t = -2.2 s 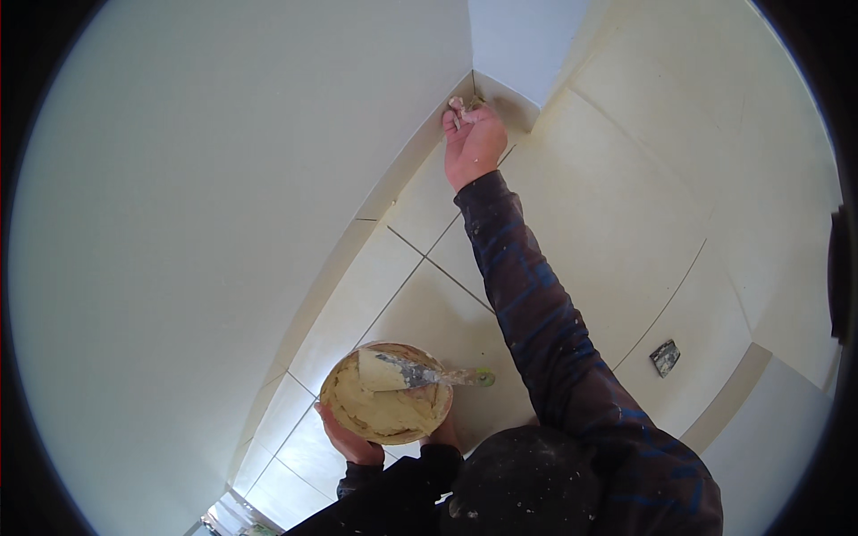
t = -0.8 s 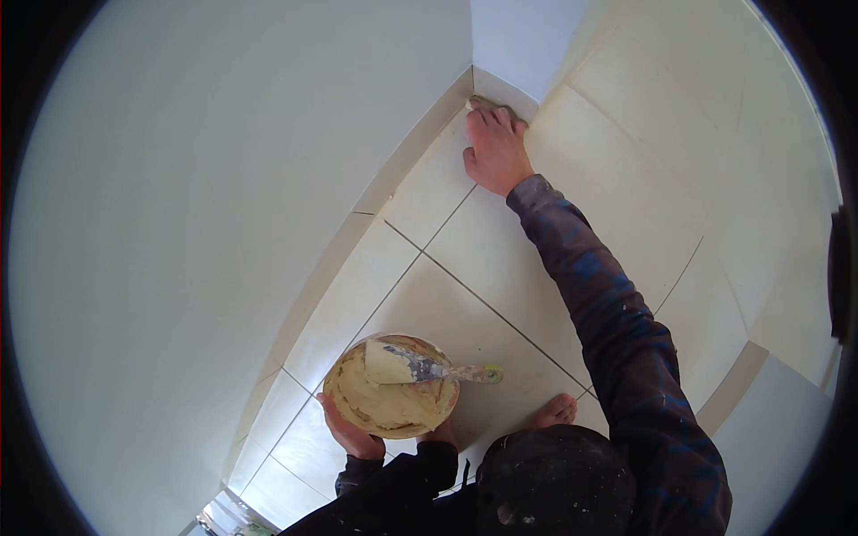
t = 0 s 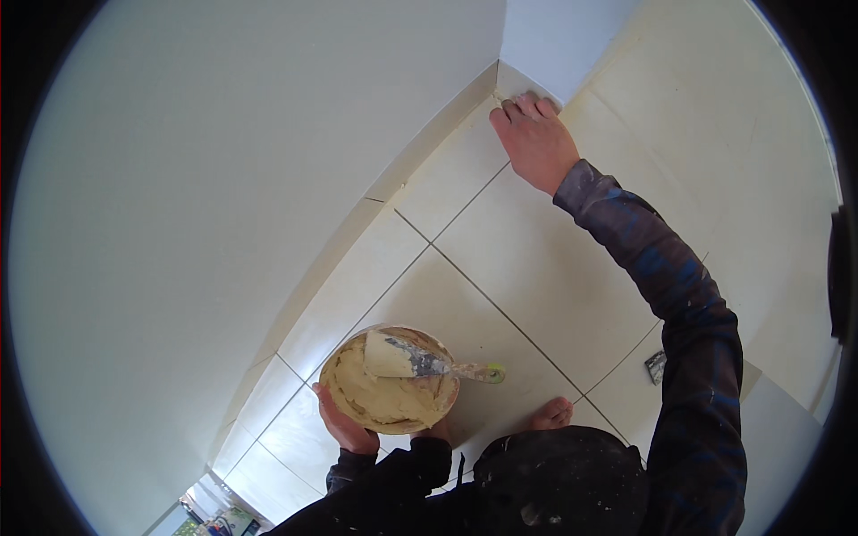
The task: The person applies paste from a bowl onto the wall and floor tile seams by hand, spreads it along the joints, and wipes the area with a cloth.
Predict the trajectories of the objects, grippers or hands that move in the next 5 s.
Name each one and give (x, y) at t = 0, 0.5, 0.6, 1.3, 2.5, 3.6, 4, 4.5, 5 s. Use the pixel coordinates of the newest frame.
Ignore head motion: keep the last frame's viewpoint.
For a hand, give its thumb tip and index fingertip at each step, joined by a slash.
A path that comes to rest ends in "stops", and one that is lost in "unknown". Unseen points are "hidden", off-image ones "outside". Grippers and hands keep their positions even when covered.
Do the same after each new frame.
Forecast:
round bowl of beige paste with putty knife: (389, 379) (394, 377) (393, 382) (397, 380) (409, 390) (378, 379) (392, 390) (392, 418) (385, 369)
left hand: (312, 383)/(339, 361) (316, 383)/(344, 361) (315, 386)/(343, 364) (319, 387)/(345, 363) (333, 402)/(356, 375) (306, 382)/(335, 365) (322, 396)/(347, 377) (290, 426)/(322, 392) (315, 371)/(339, 354)
right hand: (514, 132)/(511, 121) (501, 125)/(496, 112) (504, 139)/(498, 124) (488, 131)/(486, 111) (542, 146)/(541, 127) (433, 442)/(422, 405) (436, 453)/(420, 426) (498, 173)/(497, 154) (443, 181)/(444, 166)

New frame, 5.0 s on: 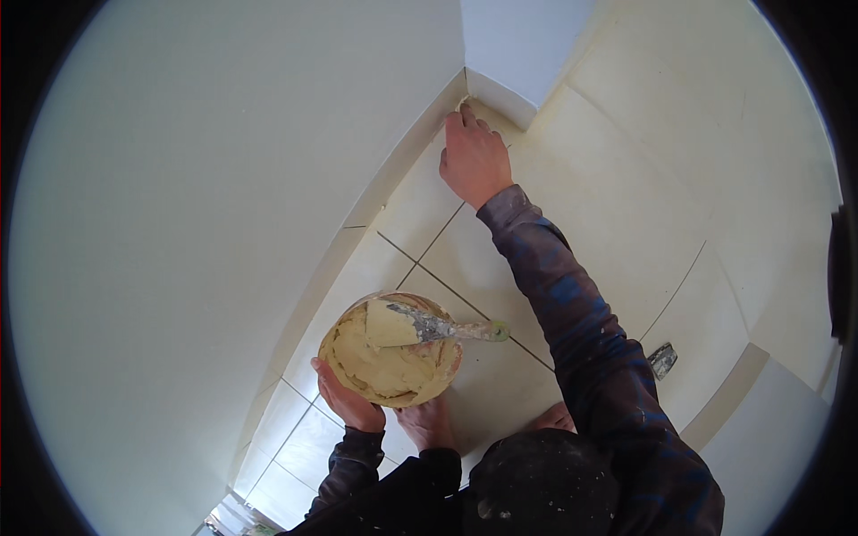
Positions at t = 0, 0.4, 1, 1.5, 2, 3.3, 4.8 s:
round bowl of beige paste with putty knife: (390, 351) (404, 365) (403, 365) (400, 362) (404, 363) (410, 363) (428, 403)
left hand: (311, 360)/(335, 339) (319, 375)/(344, 351) (320, 377)/(343, 351) (317, 374)/(342, 349) (317, 378)/(342, 350) (326, 381)/(349, 350) (325, 426)/(355, 388)
right hand: (454, 144)/(456, 129) (473, 136)/(475, 118) (488, 110)/(498, 93) (506, 87)/(513, 71) (483, 140)/(502, 96) (516, 117)/(530, 100) (577, 85)/(597, 64)

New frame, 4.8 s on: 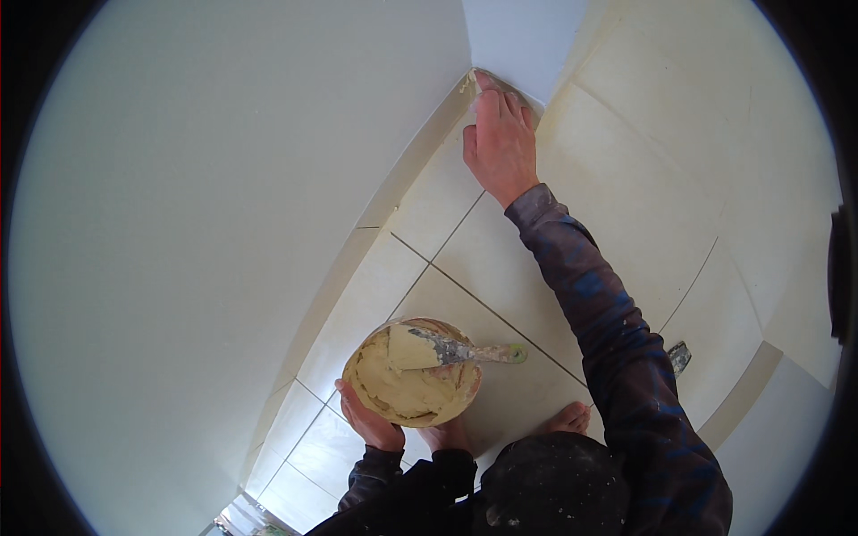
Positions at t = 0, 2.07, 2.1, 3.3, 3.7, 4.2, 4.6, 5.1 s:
round bowl of beige paste with putty knife: (412, 373) (387, 389) (383, 391) (398, 422) (407, 444) (410, 421) (399, 455) (390, 486)
left hand: (334, 381)/(361, 360) (304, 391)/(336, 371) (305, 394)/(335, 374) (349, 428)/(366, 411) (354, 450)/(372, 431) (358, 428)/(376, 410) (346, 461)/(364, 443) (333, 487)/(353, 468)
right hand: (476, 119)/(479, 99) (463, 141)/(462, 120) (460, 146)/(461, 125) (432, 261)/(425, 239) (443, 283)/(435, 261) (423, 251)/(426, 235) (415, 279)/(419, 261) (386, 313)/(395, 304)

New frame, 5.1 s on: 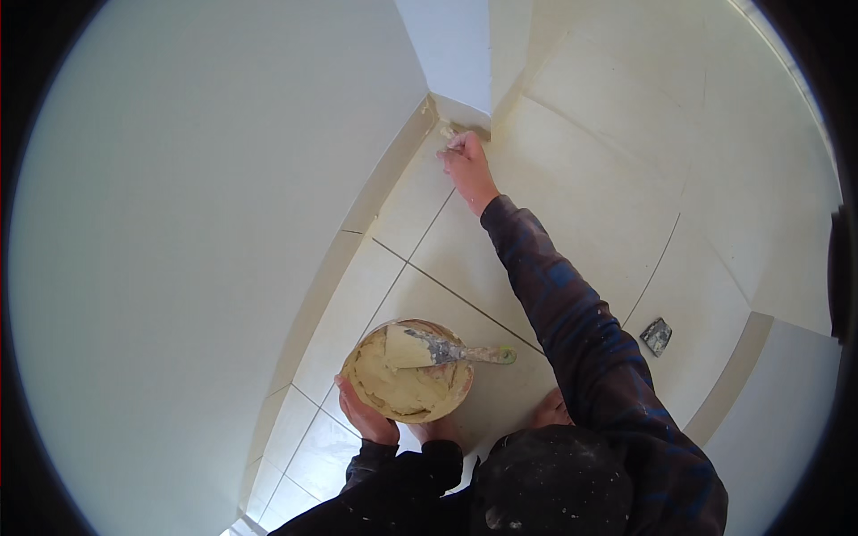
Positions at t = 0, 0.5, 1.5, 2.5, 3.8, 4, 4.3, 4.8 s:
round bowl of beige paste with putty knife: (408, 371) (390, 355) (483, 171) (489, 182) (487, 228) (457, 262) (458, 289) (454, 288)
left hand: (334, 375)/(359, 355) (323, 359)/(347, 343) (459, 162)/(458, 170) (463, 171)/(463, 179) (440, 220)/(444, 219) (401, 255)/(411, 250) (399, 284)/(410, 278) (393, 283)/(403, 277)
right hand: (441, 152)/(449, 145) (434, 137)/(440, 129) (462, 92)/(457, 90) (474, 98)/(466, 95) (509, 104)/(504, 98) (474, 100)/(473, 92) (481, 104)/(481, 93) (496, 161)/(485, 146)

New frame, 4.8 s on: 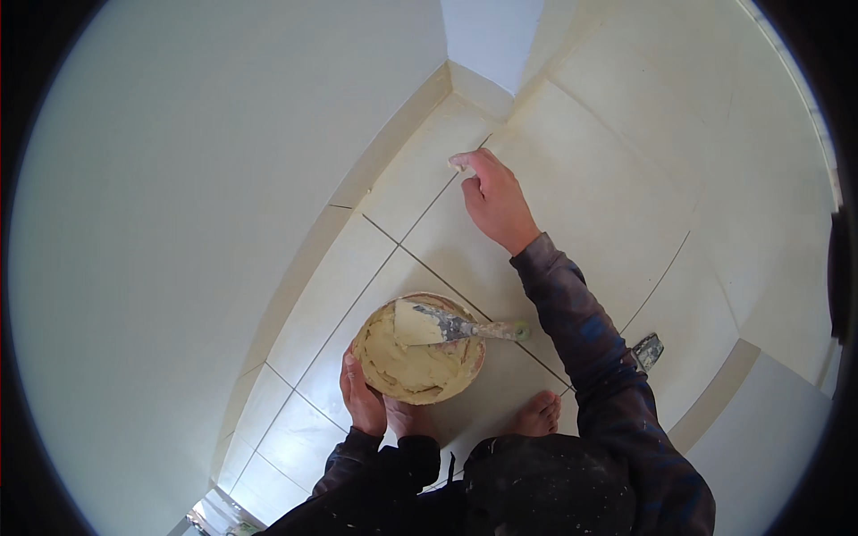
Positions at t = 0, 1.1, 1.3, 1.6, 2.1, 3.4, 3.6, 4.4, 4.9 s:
round bowl of beige paste with putty knife: (418, 348) (573, 248) (617, 219) (627, 211) hidden hidden (411, 360) (330, 391) (307, 429)
left hand: (338, 351)/(358, 333) (539, 238)/(537, 237) (602, 206)/(590, 209) (617, 197)/(603, 200) unknown
right hand: (472, 175)/(455, 154) (587, 133)/(569, 123) (625, 124)/(609, 119) (644, 119)/(628, 114) (678, 125)/(666, 111) (606, 127)/(597, 107) (458, 128)/(485, 104) (335, 168)/(377, 120) (324, 165)/(362, 117)

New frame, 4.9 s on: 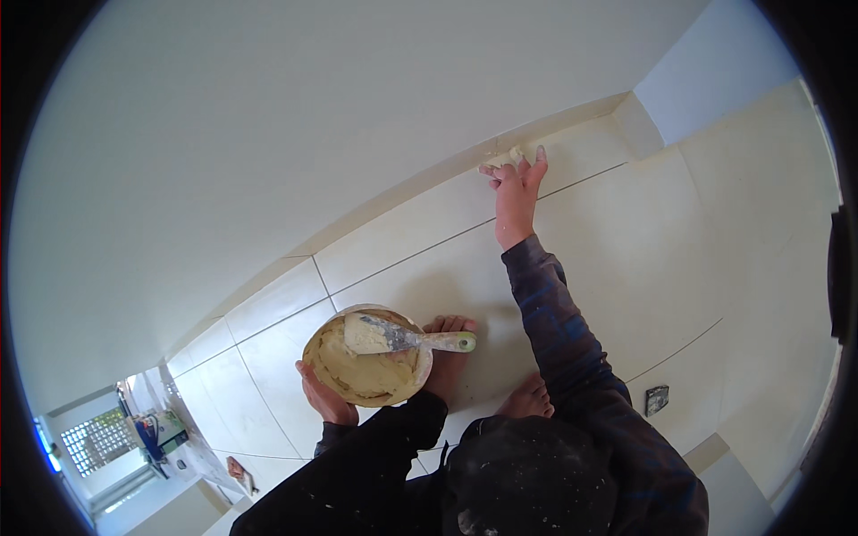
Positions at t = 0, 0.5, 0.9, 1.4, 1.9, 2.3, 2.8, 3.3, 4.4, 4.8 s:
round bowl of beige paste with putty knife: (367, 355) (297, 399) (276, 406) (284, 404) (522, 458) (549, 374) (498, 359) (584, 372) (632, 425) (479, 438)
left hand: (295, 361)/(317, 343) (253, 427)/(261, 403) (239, 435)/(246, 414) (243, 426)/(253, 406) (485, 478)/(489, 451) (518, 363)/(520, 354) (460, 350)/(463, 341) (562, 366)/(558, 353) (619, 432)/(614, 411) (424, 456)/(434, 428)
right hand: (504, 167)/(535, 144) (468, 219)/(472, 207) (380, 233)/(389, 219) (407, 298)/(409, 287) (620, 395)/(623, 386) (583, 425)/(580, 416) (520, 400)/(519, 392) (675, 341)/(677, 337) (696, 370)/(702, 364) (561, 376)/(571, 363)

